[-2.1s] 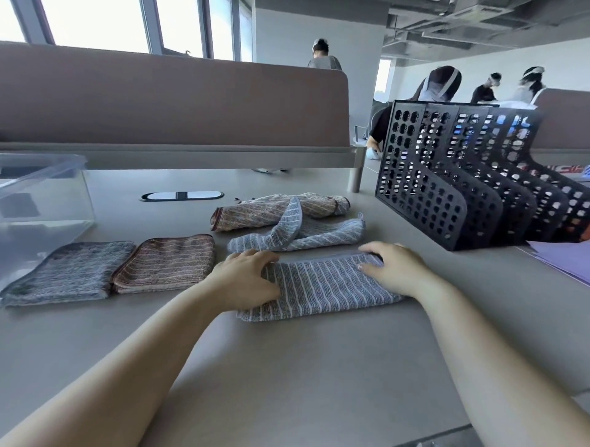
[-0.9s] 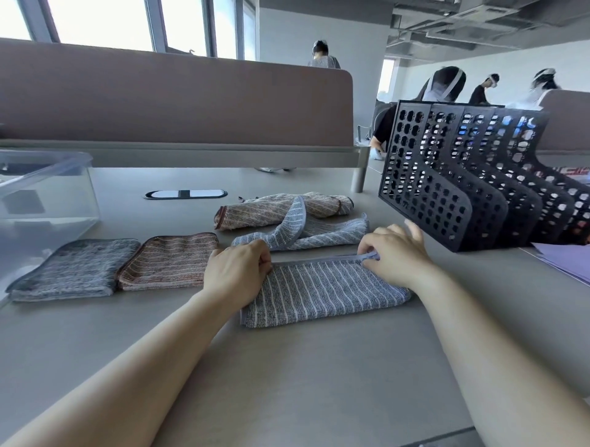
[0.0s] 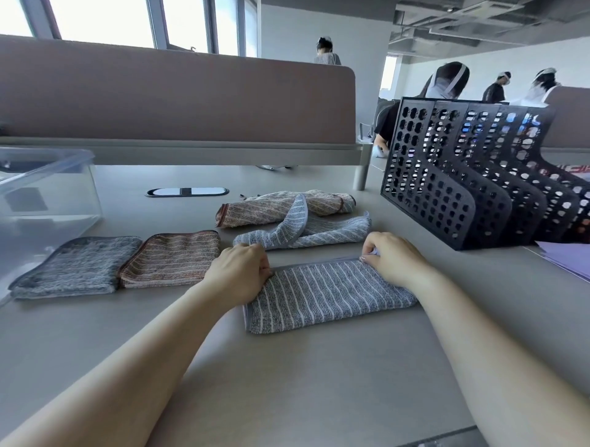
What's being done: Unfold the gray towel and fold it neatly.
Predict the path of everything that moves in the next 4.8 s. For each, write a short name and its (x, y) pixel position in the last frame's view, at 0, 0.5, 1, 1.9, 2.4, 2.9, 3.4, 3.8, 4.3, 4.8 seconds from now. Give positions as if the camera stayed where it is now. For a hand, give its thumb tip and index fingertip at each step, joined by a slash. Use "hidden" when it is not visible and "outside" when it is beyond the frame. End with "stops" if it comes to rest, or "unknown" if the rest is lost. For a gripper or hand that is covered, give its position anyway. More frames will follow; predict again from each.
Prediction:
gray striped towel: (327, 294) (332, 284) (322, 255) (317, 277) (311, 277) (319, 280) (317, 280) (305, 244) (294, 248) (295, 251)
left hand: (272, 264)/(264, 262) (279, 269)/(272, 267) (262, 221)/(259, 220) (306, 282)/(309, 258) (283, 278)/(248, 255) (273, 276)/(262, 274) (258, 230)/(252, 217) (297, 203)/(301, 219) (281, 210)/(272, 228) (287, 216)/(270, 232)
right hand: (361, 253)/(366, 255) (375, 225)/(377, 226) (388, 206)/(391, 209) (306, 272)/(304, 248) (309, 272)/(305, 249) (351, 251)/(349, 235) (362, 254)/(384, 225) (302, 200)/(308, 179) (291, 212)/(292, 198) (292, 213)/(297, 205)

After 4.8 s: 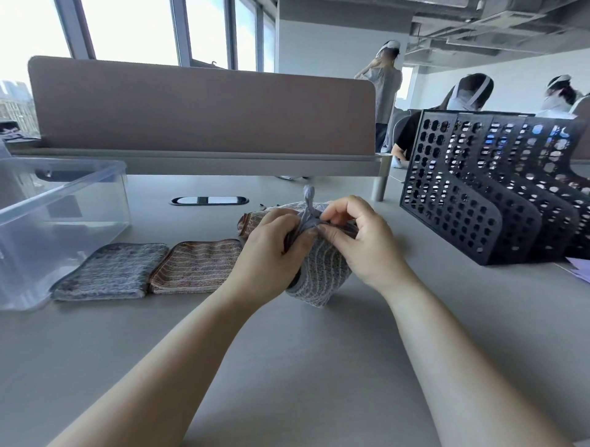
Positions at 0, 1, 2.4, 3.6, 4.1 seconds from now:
gray striped towel: (320, 263) (329, 242) (316, 253) (114, 253) (119, 260)
left hand: (312, 228)/(294, 243) (317, 260)/(295, 235) (299, 228)/(309, 226) (42, 258)/(63, 257) (43, 275)/(71, 239)
right hand: (317, 225)/(322, 217) (342, 210)/(350, 208) (336, 212)/(342, 209) (147, 222)/(152, 218) (152, 233)/(158, 229)

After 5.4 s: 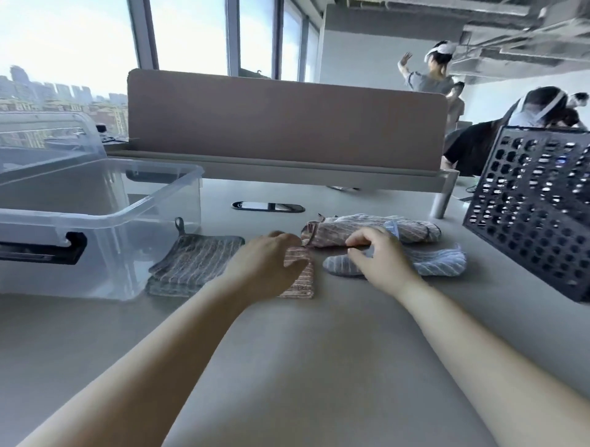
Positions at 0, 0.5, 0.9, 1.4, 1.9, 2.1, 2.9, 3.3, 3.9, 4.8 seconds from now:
gray striped towel: (410, 261) (389, 264) (388, 276) (415, 237) (416, 270) (409, 269) (427, 260) (422, 286) (430, 277) (414, 296)
left hand: (307, 255)/(304, 235) (385, 276)/(370, 257) (354, 245)/(350, 258) (371, 231)/(363, 230) (363, 248)/(360, 264) (348, 241)/(358, 244) (375, 257)/(384, 265) (358, 272)/(364, 276) (364, 273)/(374, 277) (369, 268)/(349, 268)
right hand: (352, 252)/(347, 246) (415, 279)/(411, 274) (432, 274)/(442, 265) (490, 229)/(485, 235) (470, 257)/(476, 274) (469, 257)/(469, 272) (491, 256)/(483, 260) (490, 266)/(486, 274) (502, 263)/(499, 276) (457, 279)/(468, 288)

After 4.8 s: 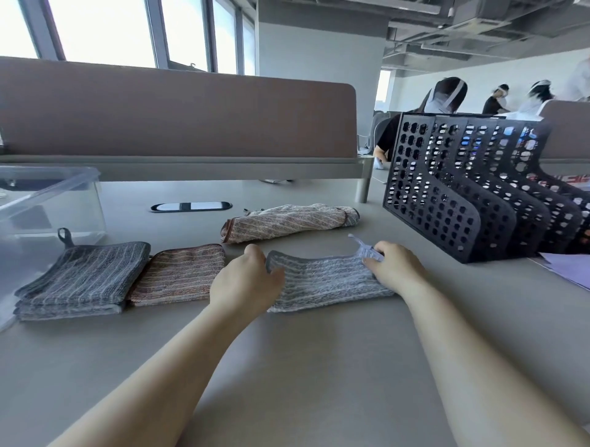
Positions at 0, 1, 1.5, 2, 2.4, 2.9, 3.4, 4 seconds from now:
gray striped towel: (327, 279) (319, 270) (313, 252) (310, 253) (321, 271) (321, 281) (311, 284) (313, 284)
left hand: (276, 258)/(259, 261) (279, 239)/(273, 240) (261, 215)/(260, 220) (258, 221)/(258, 216) (256, 231)/(248, 233) (315, 286)/(312, 265) (296, 282)/(281, 262) (289, 269)/(264, 279)
right hand: (366, 258)/(375, 265) (362, 238)/(367, 234) (377, 226)/(383, 221) (376, 230)/(376, 221) (373, 232)/(375, 232) (307, 278)/(301, 258) (309, 272)/(307, 248) (301, 281)/(297, 262)

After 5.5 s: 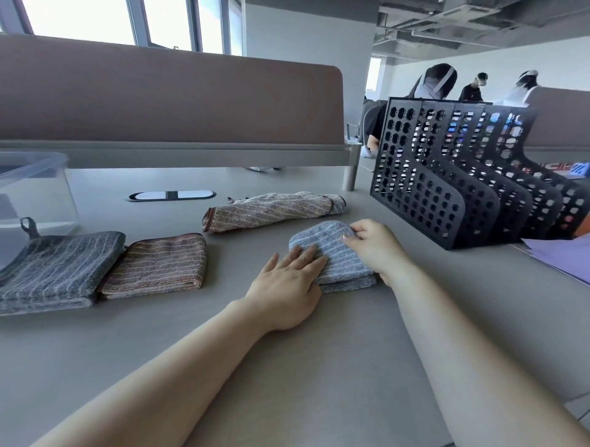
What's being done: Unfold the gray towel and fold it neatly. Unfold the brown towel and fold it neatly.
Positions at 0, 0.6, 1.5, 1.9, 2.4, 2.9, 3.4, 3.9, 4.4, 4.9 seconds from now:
gray striped towel: (334, 255) (333, 275) (301, 228) (213, 220) (140, 228) (73, 222) (58, 248) (40, 258) (57, 248) (48, 255)
left hand: (316, 279)/(328, 248) (329, 262)/(325, 240) (288, 217)/(285, 207) (196, 199)/(207, 198) (112, 205)/(116, 203) (58, 214)/(45, 202) outside/(31, 236) (75, 231)/(82, 206) (99, 245)/(108, 232) (233, 220)/(219, 202)
right hand: (342, 236)/(342, 233) (324, 248)/(318, 234) (312, 214)/(336, 186) (238, 208)/(229, 197) (172, 185)/(183, 187) (113, 213)/(118, 172) (81, 246)/(100, 216) (86, 243)/(94, 230) (148, 229)/(151, 219) (284, 243)/(282, 237)

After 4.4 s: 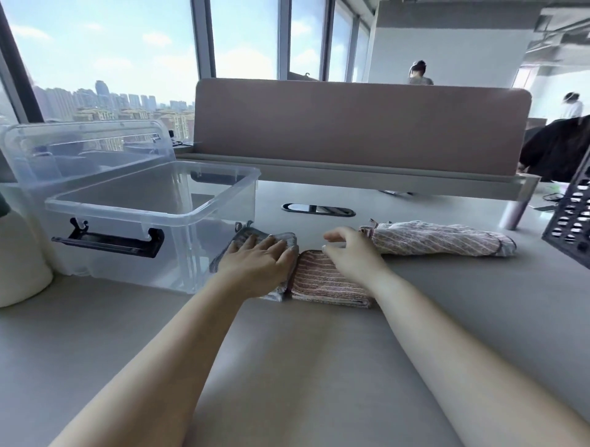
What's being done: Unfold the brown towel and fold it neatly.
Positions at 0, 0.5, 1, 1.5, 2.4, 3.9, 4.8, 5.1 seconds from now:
brown striped towel: (438, 240) (448, 238) (467, 239) (473, 246) (520, 220) (511, 318) (485, 318) (485, 326)
rolled gray and brown towel bundle: hidden hidden hidden (436, 255) (444, 233) (468, 233) stops
left hand: (290, 250)/(289, 238) (396, 246)/(379, 225) (449, 284)/(453, 264) (427, 258)/(441, 250) (425, 246)/(411, 245) (437, 279)/(439, 287) (397, 279)/(384, 282) (407, 279)/(391, 293)
right hand: (325, 243)/(323, 233) (449, 281)/(444, 273) (453, 257)/(459, 255) (460, 249)/(458, 254) (548, 225)/(553, 217) (561, 315)/(549, 299) (559, 306)/(579, 322) (558, 305)/(569, 314)

